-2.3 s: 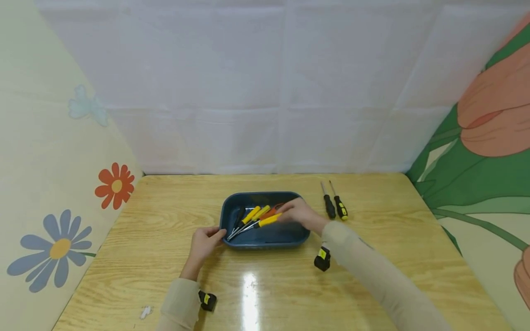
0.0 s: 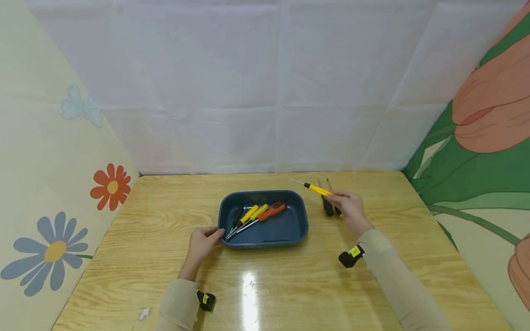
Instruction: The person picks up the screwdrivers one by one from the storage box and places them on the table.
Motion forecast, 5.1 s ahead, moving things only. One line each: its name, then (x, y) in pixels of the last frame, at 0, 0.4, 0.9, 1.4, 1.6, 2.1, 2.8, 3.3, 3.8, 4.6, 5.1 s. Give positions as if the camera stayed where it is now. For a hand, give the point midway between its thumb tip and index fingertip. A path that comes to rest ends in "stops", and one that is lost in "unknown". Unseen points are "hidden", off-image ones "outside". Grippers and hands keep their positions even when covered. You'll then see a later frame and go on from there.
yellow screwdriver with black collar: (312, 188) (323, 183) (339, 186) (348, 191) stops
right hand: (331, 193) (341, 192) (354, 195) (362, 201) (363, 203) (360, 204) (357, 204) (355, 206) (356, 205) (348, 187) (333, 177)

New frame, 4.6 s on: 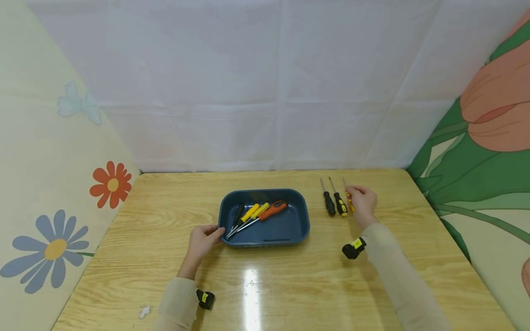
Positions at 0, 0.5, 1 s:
right hand: (350, 187) (335, 177) (320, 168)

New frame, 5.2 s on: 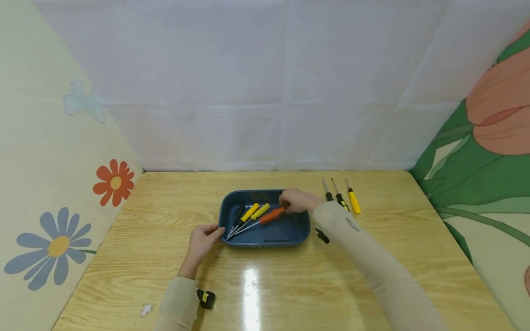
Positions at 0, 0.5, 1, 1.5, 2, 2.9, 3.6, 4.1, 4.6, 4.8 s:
large orange-handled screwdriver: (265, 220) (264, 219) (263, 218) (263, 217) (264, 218) (274, 207) (290, 198) (304, 193) (316, 191) (321, 189)
right hand: (286, 212) (285, 208) (284, 205) (281, 205) (284, 207) (298, 199) (318, 195) (332, 194) (346, 195) (350, 195)

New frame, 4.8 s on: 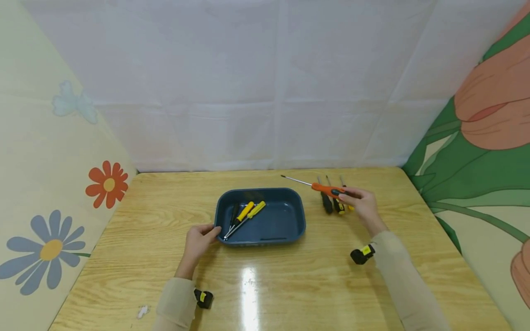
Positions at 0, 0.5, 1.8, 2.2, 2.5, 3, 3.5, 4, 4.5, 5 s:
large orange-handled screwdriver: (316, 187) (331, 184) (356, 186) (360, 187) (362, 189) (365, 191) (363, 192) stops
right hand: (344, 192) (357, 193) (375, 198) (378, 200) (379, 202) (382, 204) (378, 204) (376, 206) stops

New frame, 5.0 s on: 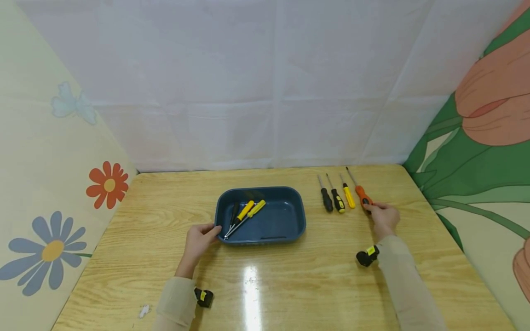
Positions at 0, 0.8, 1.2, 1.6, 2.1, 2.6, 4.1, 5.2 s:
right hand: (375, 204) (378, 201) (378, 191) (365, 182) (337, 179) (311, 181) (273, 223) (279, 237)

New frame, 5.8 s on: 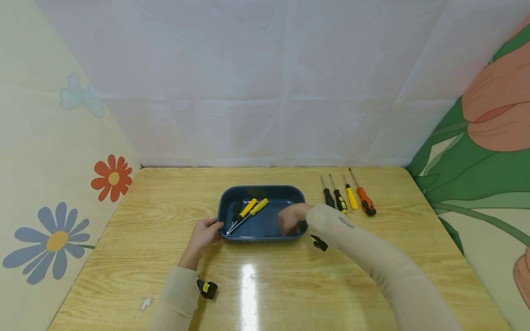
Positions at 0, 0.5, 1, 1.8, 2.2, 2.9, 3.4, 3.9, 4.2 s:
slim black-handled screwdriver: (268, 236) (268, 236) (267, 232) (267, 227) (270, 221) (271, 212) (275, 205) (289, 197) (301, 190)
right hand: (287, 237) (287, 237) (288, 233) (282, 225) (286, 220) (289, 213) (294, 210) (307, 204) (318, 199)

